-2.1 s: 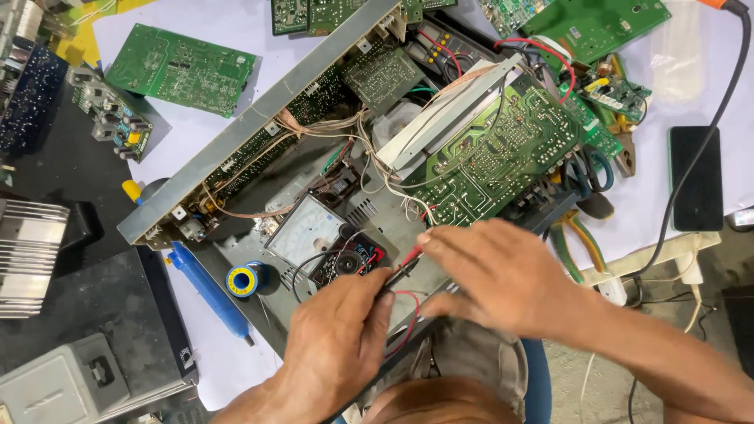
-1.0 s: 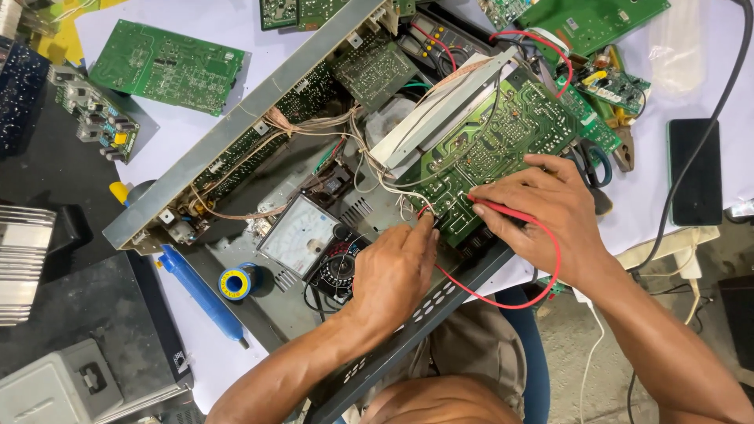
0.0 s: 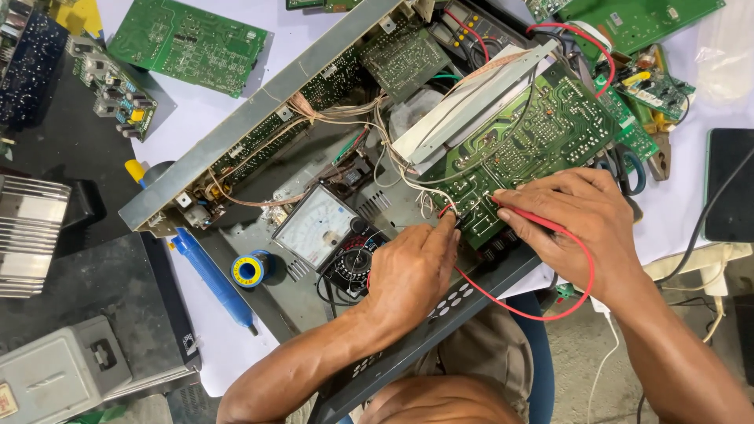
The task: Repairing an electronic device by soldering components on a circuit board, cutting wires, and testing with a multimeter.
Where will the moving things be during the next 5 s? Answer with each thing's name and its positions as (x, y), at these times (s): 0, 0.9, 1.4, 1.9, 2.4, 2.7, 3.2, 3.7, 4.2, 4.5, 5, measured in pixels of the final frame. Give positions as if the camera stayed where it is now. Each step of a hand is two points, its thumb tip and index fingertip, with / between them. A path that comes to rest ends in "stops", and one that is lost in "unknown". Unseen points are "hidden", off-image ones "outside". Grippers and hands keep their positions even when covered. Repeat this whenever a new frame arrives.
red multimeter probe: (527, 216) (530, 215) (528, 214) (526, 213) (538, 223) (544, 267) (531, 215) (507, 192) (513, 194) stops
black multimeter probe: (458, 223) (461, 222) (460, 222) (461, 221) (461, 243) (481, 273) (461, 281) (437, 237) stops
left hand: (455, 237)/(451, 213) (456, 236)/(453, 212) (456, 236)/(452, 211) (456, 237)/(452, 213) (463, 249)/(460, 229) (484, 294)/(490, 253) (484, 292)/(502, 245) (453, 228)/(459, 206) stops
right hand: (501, 209)/(495, 198) (502, 207)/(498, 198) (501, 206)/(495, 199) (500, 204)/(493, 199) (503, 206)/(496, 193) (508, 262)/(493, 240) (514, 224)/(496, 213) (484, 192)/(481, 186) stops

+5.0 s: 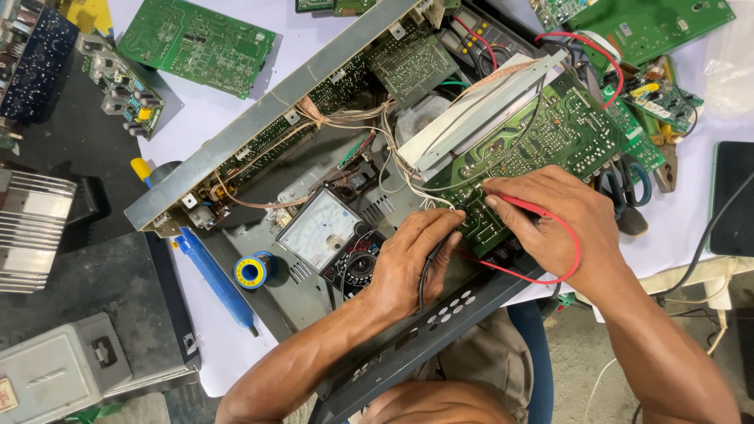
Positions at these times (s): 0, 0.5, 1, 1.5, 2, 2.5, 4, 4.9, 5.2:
red multimeter probe: (517, 203) (516, 203) (544, 204) (406, 284) hidden hidden hidden hidden hidden
black multimeter probe: (437, 247) (437, 248) (431, 255) (416, 302) stops
green circuit board with metal heat sink: (529, 155) (529, 155) (529, 155) (529, 155) (517, 163) (521, 158) (526, 163) (537, 174) (535, 175)
left hand: (456, 237)/(461, 215) (456, 238)/(462, 216) (457, 248)/(468, 226) (405, 270)/(428, 253) (456, 215)/(439, 204) (451, 231)/(410, 234) (465, 231)/(450, 204) (469, 236)/(455, 198) (471, 237)/(452, 205)
right hand: (489, 196)/(485, 192) (488, 196)/(484, 192) (519, 200)/(518, 185) (552, 265)/(520, 256) (561, 121)/(594, 97) (560, 126)/(599, 104) (599, 120)/(606, 103) outside/(722, 10) outside

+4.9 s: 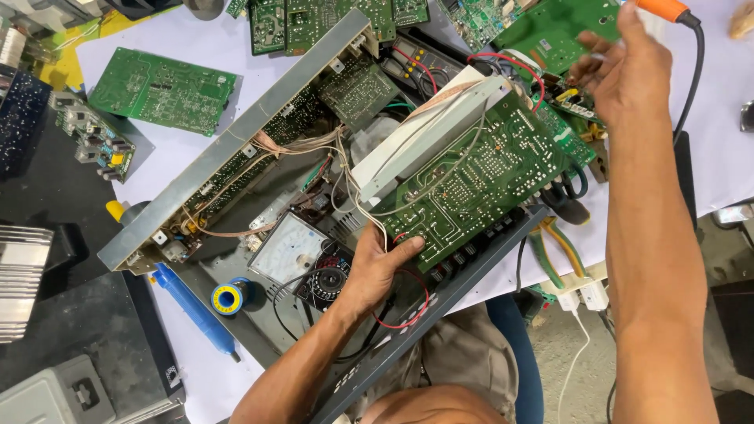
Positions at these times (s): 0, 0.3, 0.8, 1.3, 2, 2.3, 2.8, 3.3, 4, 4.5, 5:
orange soldering iron: (660, 6) (689, 20) (609, 259) (562, 264) (554, 268) (549, 272) (542, 284) (552, 286) (554, 278) (560, 263) (557, 270)
left hand: (422, 238)/(409, 205) (426, 239)/(409, 212) (425, 248)/(407, 203) (426, 244)/(406, 201) (427, 243)/(409, 202) (428, 243)/(412, 209) (428, 245)/(402, 200) (432, 241)/(411, 216) (426, 245)/(414, 216) (422, 247)/(398, 235) (427, 246)/(415, 231)
right hand: (628, 7)/(615, 21) (666, 7)/(666, 13) (564, 254)/(573, 240) (525, 261)/(528, 244) (519, 263)/(523, 249) (514, 266)/(520, 251) (506, 276)/(507, 265) (512, 277)/(512, 263) (517, 274)/(517, 259) (523, 266)/(522, 250) (521, 272)/(521, 255)

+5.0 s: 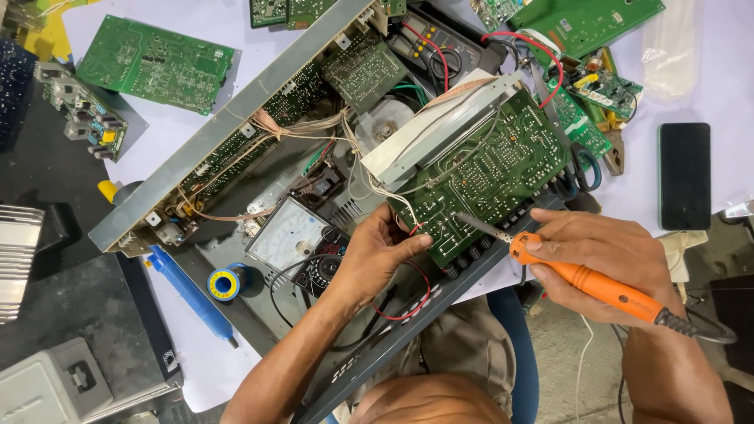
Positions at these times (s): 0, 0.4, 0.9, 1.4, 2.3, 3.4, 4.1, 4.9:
orange soldering iron: (577, 276) (578, 277) (582, 262) (583, 257) (583, 256) (575, 256) (557, 268) (563, 252)
left hand: (430, 238)/(418, 222) (428, 238)/(405, 233) (420, 247)/(406, 229) (422, 232)/(407, 211) (430, 228)/(406, 209) (426, 233)/(404, 213) (419, 231)/(405, 205) (416, 249)/(401, 223)
right hand: (530, 270)/(532, 254) (533, 276)/(531, 255) (537, 256)/(540, 241) (538, 255)/(539, 239) (537, 255)/(537, 236) (533, 259)/(527, 238) (515, 267)/(511, 252) (520, 257)/(514, 237)

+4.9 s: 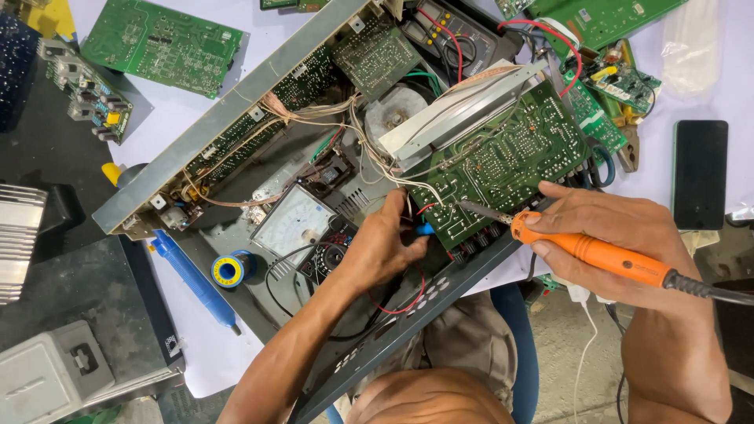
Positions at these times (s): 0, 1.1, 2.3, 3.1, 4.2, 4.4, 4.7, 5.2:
red multimeter probe: hidden hidden hidden hidden (378, 247) (378, 247) (383, 250) (391, 255)
black multimeter probe: hidden hidden (389, 297) (389, 297) (389, 297) (389, 297) (374, 289) (341, 271)
orange soldering iron: (583, 247) (635, 235) (607, 228) outside outside stops
small blue capacitor: (424, 230) (420, 232) (394, 234) (394, 228) (171, 275) (259, 296) (255, 287) (249, 270)
left hand: (425, 242)/(411, 215) (417, 247)/(412, 221) (393, 241)/(391, 225) (401, 244)/(387, 205) (189, 289)/(155, 252) (290, 287)/(289, 273) (375, 303)/(384, 287) (383, 298)/(385, 296)
right hand: (537, 252)/(532, 231) (582, 235)/(586, 204) (567, 225)/(574, 195) outside outside (575, 97)/(614, 48) (380, 249)/(384, 248) (395, 250)/(397, 265)

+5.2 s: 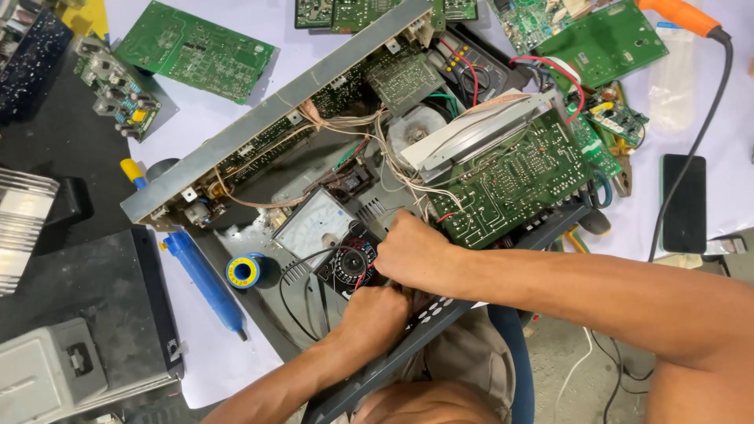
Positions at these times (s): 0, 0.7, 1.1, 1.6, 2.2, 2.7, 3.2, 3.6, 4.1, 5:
red multimeter probe: (420, 254) (431, 260) (426, 287) (451, 300) (443, 299) (429, 275) (423, 250) (432, 256) stops
black multimeter probe: (365, 271) (314, 226) (373, 210) (390, 237) (376, 242) (367, 257) (401, 263) (404, 258) stops
small blue capacitor: (284, 262) (281, 233) (350, 221) (348, 215) (351, 215) (339, 217) (381, 235) (386, 235) stops
left hand: (392, 306)/(394, 305) (301, 227)/(296, 214) (370, 212)/(371, 203) (354, 222)/(356, 175) (352, 222)/(365, 195) (338, 222)/(355, 206) (383, 244)/(392, 220) (384, 240)/(393, 214) stops
right hand: (408, 259)/(410, 273) (434, 255)/(430, 258) (406, 250)/(384, 254) (418, 288)/(389, 270) (419, 294)/(383, 279) (414, 238)/(384, 220) (409, 252)/(396, 229) (398, 248)/(394, 244) stops

